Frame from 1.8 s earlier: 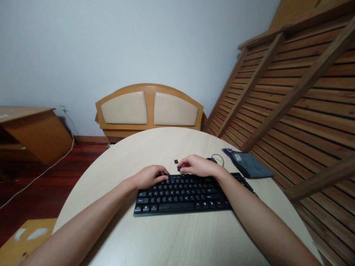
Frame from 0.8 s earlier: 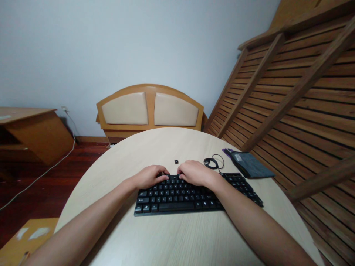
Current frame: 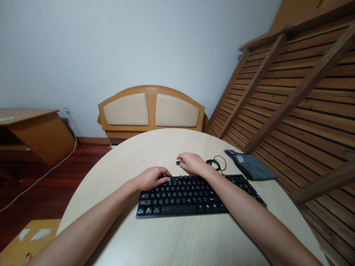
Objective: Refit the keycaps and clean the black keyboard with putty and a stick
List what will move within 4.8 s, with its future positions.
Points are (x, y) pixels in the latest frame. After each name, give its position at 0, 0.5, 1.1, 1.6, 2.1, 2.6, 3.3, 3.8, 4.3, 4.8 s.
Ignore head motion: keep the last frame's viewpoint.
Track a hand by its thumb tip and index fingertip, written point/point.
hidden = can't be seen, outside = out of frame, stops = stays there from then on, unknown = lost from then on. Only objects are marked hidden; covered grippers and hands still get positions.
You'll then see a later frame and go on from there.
black keyboard: (197, 195) (197, 195) (197, 195) (197, 195) (197, 195) (197, 195) (197, 195) (197, 195) (197, 182) (200, 183)
black keycap: (178, 163) (177, 169) (176, 176) (176, 178) (177, 177) (176, 178) hidden hidden hidden hidden
left hand: (170, 179)/(171, 179) (170, 179)/(171, 179) (170, 179)/(172, 179) (170, 180)/(171, 179) (170, 179)/(171, 178) (169, 179)/(171, 179) (171, 179)/(171, 178) (174, 226)/(181, 174) (166, 191)/(175, 167) (169, 186)/(174, 165)
right hand: (181, 164)/(177, 160) (177, 170)/(175, 171) (178, 177)/(175, 177) (177, 178)/(175, 177) (177, 178)/(175, 177) (177, 177)/(178, 177) (196, 189)/(191, 171) (216, 205)/(207, 172) (204, 199)/(201, 168) (213, 200)/(208, 167)

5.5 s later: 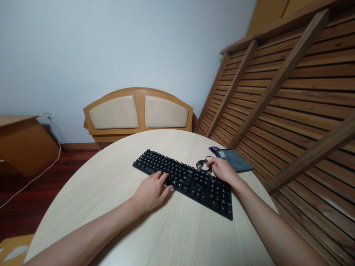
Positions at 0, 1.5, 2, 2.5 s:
black keyboard: (182, 180) (203, 154) stops
right hand: (213, 164)/(206, 165) (196, 164)/(202, 157) (179, 178)/(180, 165) (174, 184)/(174, 170)

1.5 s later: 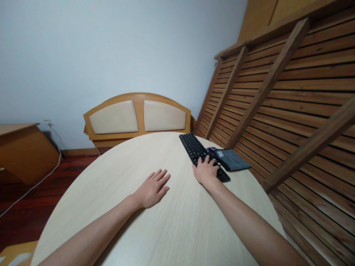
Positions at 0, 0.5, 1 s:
right hand: (194, 165)/(201, 158) (178, 178)/(179, 166) (173, 184)/(173, 171)

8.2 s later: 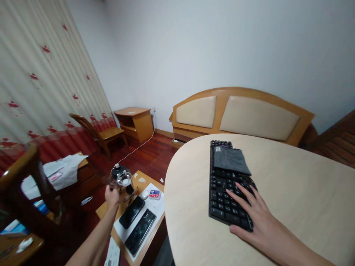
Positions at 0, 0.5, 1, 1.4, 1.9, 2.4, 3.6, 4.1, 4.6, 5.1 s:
black keyboard: (229, 181) (204, 170) (202, 163) (204, 160) (206, 158) (208, 159) (203, 159) stops
gray fabric pouch: (231, 160) (215, 154) (210, 150) (210, 148) (209, 146) (209, 147) (206, 147) (206, 147) (206, 147) (213, 146)
right hand: (230, 222)/(227, 192) (208, 199)/(210, 178) (197, 189)/(201, 171) (187, 182)/(194, 165) (239, 210)/(233, 190) (320, 217)/(309, 203) unknown

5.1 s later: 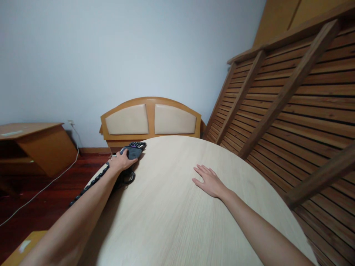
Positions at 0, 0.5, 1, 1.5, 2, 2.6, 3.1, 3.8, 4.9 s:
black keyboard: (111, 174) (111, 174) (111, 174) (112, 172) (112, 173) (119, 161) (158, 175) (171, 191) (169, 188)
gray fabric pouch: (131, 154) (137, 154) (151, 155) (144, 161) (144, 161) (144, 161) (144, 161) (144, 161) (135, 149)
left hand: (137, 157)/(127, 150) (136, 157)/(134, 149) (151, 159)/(148, 152) (137, 155)/(129, 151) (133, 159)/(118, 155) (131, 152)/(116, 143) (171, 167)/(161, 147) (190, 184)/(178, 166) (129, 153)/(133, 147)

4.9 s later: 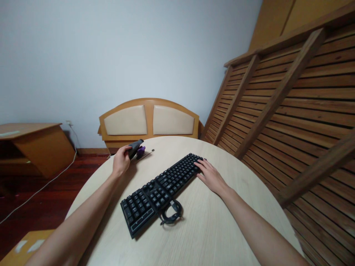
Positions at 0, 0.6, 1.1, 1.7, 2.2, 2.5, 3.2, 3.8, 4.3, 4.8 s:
black keyboard: (166, 188) (166, 188) (166, 188) (175, 183) (181, 174) (189, 170) (191, 177) (185, 182) (183, 179) (182, 179)
gray fabric pouch: (134, 149) (120, 160) (115, 161) (119, 161) stops
left hand: (127, 153)/(131, 148) (114, 158)/(109, 156) (132, 156)/(130, 153) (166, 224)/(171, 179) (159, 197)/(170, 180) (158, 188)/(166, 174) (156, 167)/(156, 168) (153, 165)/(151, 168) (149, 163)/(148, 168) (149, 163)/(146, 168)
right hand: (198, 173)/(194, 163) (198, 173)/(194, 164) (198, 173)/(194, 164) (205, 172)/(201, 163) (215, 168)/(210, 162) (219, 167)/(216, 161) (222, 162)/(220, 158) (209, 165)/(207, 164) (189, 178)/(189, 163) (196, 178)/(197, 163)

